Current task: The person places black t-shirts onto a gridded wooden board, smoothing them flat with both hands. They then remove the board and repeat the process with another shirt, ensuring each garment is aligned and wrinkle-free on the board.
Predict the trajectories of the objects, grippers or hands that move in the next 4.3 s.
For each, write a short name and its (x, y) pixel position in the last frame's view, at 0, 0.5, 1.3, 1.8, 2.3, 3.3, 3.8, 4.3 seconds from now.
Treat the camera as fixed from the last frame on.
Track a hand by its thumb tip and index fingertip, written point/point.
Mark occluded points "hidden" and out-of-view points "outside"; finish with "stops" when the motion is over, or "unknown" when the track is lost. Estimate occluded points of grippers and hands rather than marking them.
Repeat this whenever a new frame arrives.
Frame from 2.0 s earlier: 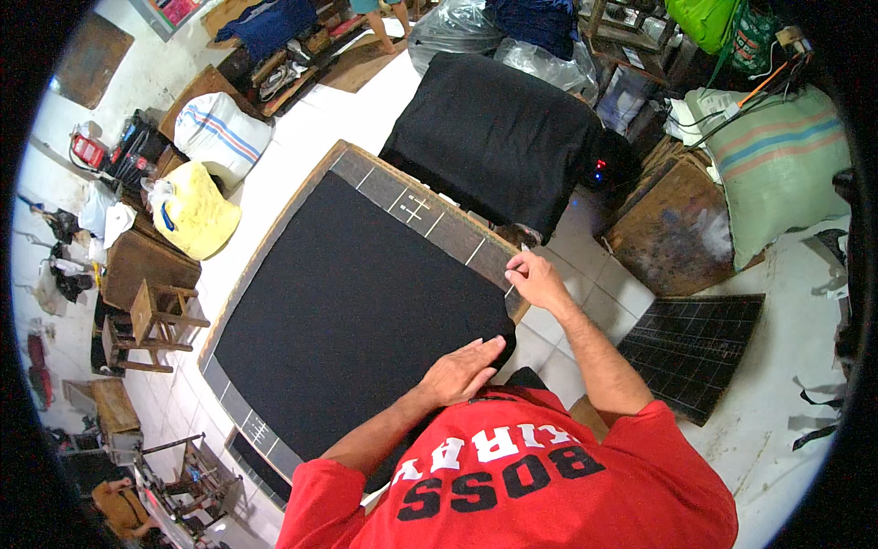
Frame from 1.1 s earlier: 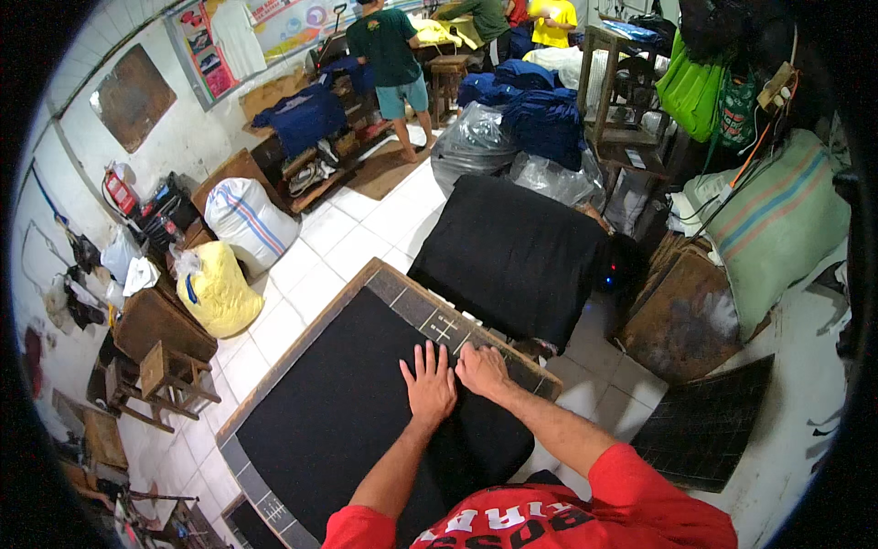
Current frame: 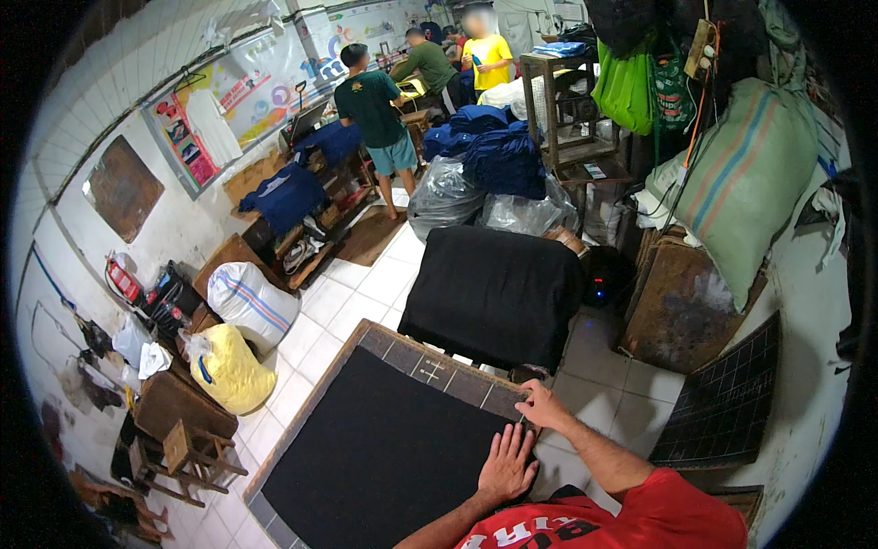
left hand: (536, 461)/(527, 431) (518, 476)/(509, 447) (516, 475)/(512, 445) unknown
right hand: (516, 406)/(524, 387) (519, 405)/(527, 388) (518, 404)/(523, 390) (518, 405)/(522, 392) (517, 404)/(522, 391) (519, 379)/(523, 368) (514, 378)/(522, 381) (513, 376)/(523, 384)

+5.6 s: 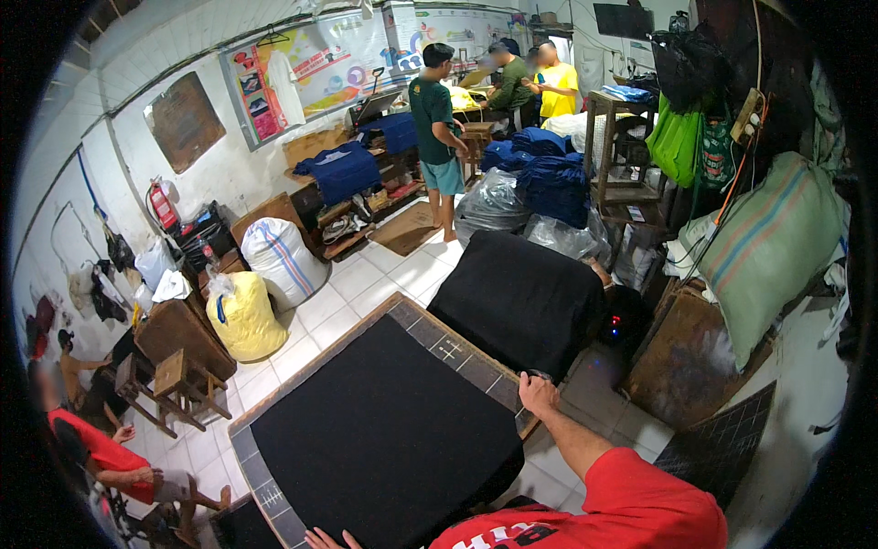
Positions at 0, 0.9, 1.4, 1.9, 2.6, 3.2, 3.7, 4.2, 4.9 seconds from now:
gridded wooden board: hidden hidden outside outside outside outside outside (273, 489) (339, 444)
left hand: (346, 531)/(316, 527) (341, 528)/(312, 524) outside outside outside outside outside outside outside
right hand: (524, 373)/(530, 384) (517, 371)/(525, 380) (485, 367)/(495, 361) outside outside outside (186, 484)/(167, 457) (465, 390)/(462, 384) (482, 368)/(481, 367)

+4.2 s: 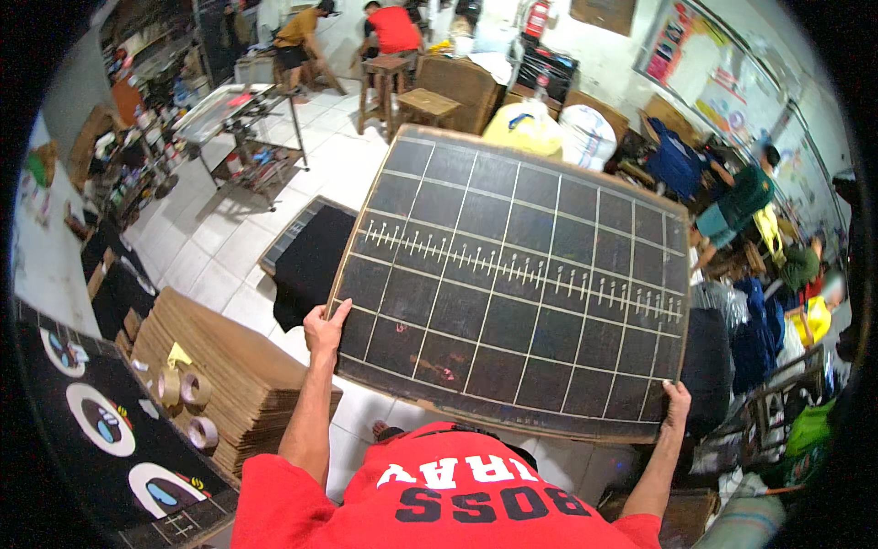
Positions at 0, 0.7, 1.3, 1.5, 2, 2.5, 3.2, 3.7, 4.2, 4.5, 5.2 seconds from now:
gridded wooden board: (510, 274) (553, 304) (547, 286) (547, 284) (538, 283) (544, 276) (555, 275) (585, 280) (598, 281) stops
black t-shirt panel: (707, 368) (707, 368) (707, 368) (707, 368) (707, 368) (707, 368) (707, 368) (707, 368) (707, 368) (707, 368) (694, 317)
left hand: (348, 301)/(338, 311) (407, 316)/(385, 324) (406, 295)/(388, 289) (411, 298)/(396, 293) (401, 288)/(398, 301) (399, 288)/(393, 306) (452, 309)/(433, 282) (568, 357)/(565, 325) (591, 328)/(590, 302) stops
right hand: (666, 379)/(666, 375) (648, 381)/(646, 380) (642, 371)/(643, 357) (642, 372)/(644, 357) (648, 364)/(651, 361) (651, 361)/(650, 364) (650, 354)/(647, 362) (643, 358)/(637, 360) (653, 410)/(653, 408) (629, 402)/(633, 403) (631, 406)/(640, 404)

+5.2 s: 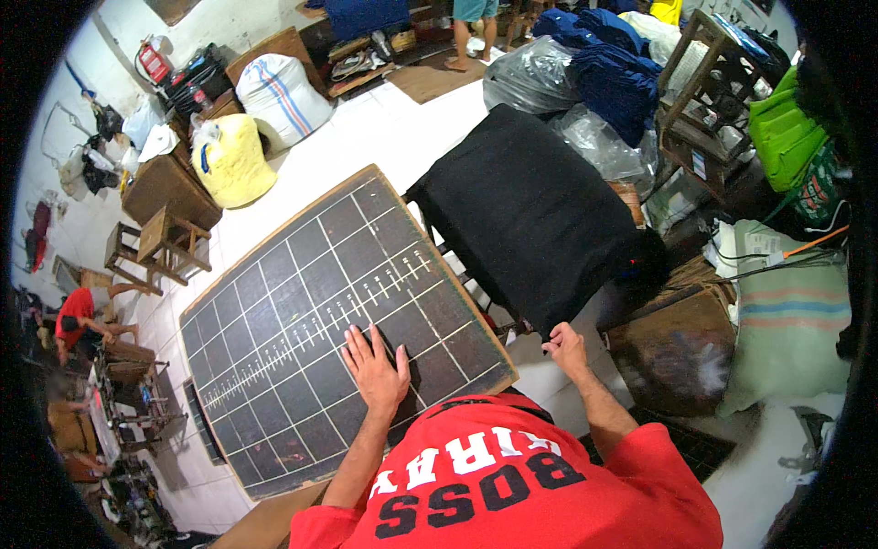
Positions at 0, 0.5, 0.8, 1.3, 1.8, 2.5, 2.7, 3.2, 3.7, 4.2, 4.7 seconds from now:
black t-shirt panel: (528, 209) (531, 212) (541, 209) (545, 213) (550, 211) (542, 208) (517, 185) (416, 83) (220, 235) (337, 391) (329, 408)
left hand: (399, 349)/(369, 326) (412, 339)/(394, 317) (521, 326)/(514, 315) (535, 304)/(530, 320) (541, 311)/(545, 323) (461, 233)/(468, 232) (367, 138)/(375, 138) (67, 176)/(97, 144) unknown
right hand: (545, 345)/(555, 334) (555, 337)/(558, 328) (551, 318)/(549, 309) (549, 318)/(549, 310) (591, 292)/(596, 293) (652, 204)/(643, 204) (676, 165)/(668, 161) (758, 103)/(745, 83) unknown

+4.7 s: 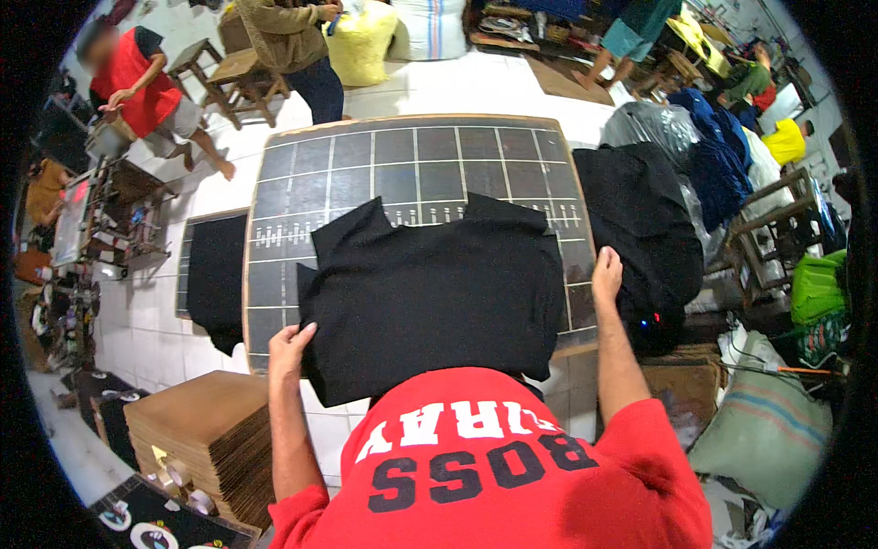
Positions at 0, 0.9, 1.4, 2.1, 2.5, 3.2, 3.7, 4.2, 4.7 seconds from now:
black t-shirt panel: (432, 302) (423, 297) (419, 295) (423, 296) (430, 295) (431, 297) (437, 299) (448, 293) (477, 184)
left hand: (312, 326)/(311, 326) (307, 333)/(301, 332) (284, 331)/(294, 333) (278, 324)/(288, 332) (267, 322)/(278, 330) (269, 321)/(277, 338) (276, 327)/(280, 338) (231, 297)/(237, 300) (92, 198)/(105, 178)
right hand: (598, 250)/(603, 251) (567, 299)/(562, 294) (577, 293)/(573, 297) (585, 301)/(580, 316) (578, 304)/(569, 310) (565, 311)/(567, 313) (571, 314)/(570, 317) (591, 288)/(584, 286) (753, 169)/(737, 152)

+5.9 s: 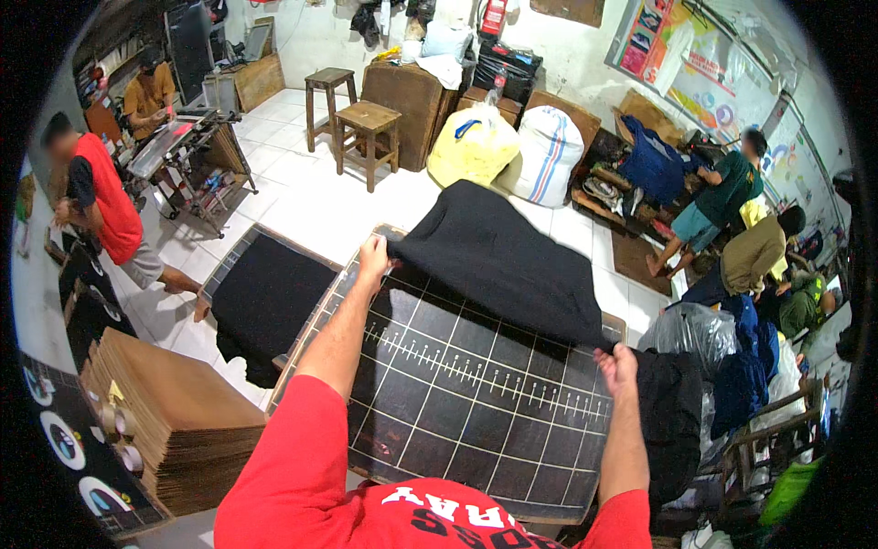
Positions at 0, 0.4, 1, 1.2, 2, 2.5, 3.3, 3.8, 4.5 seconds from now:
black t-shirt panel: (505, 268) (492, 314) (484, 339) (480, 341) (473, 356) (471, 361) (479, 368) stops
left hand: (384, 234)/(391, 241) (364, 281)/(369, 289) (337, 340)/(343, 347) (332, 351)/(338, 358) (321, 372)/(326, 378) (318, 378)/(323, 383) (311, 372)/(315, 380) stops
right hand: (618, 340)/(609, 339) (606, 386)/(597, 388) (596, 431)/(587, 433) (591, 444)/(583, 445) (583, 464)/(582, 469) (581, 468)/(581, 473) (575, 472)/(569, 473) stops

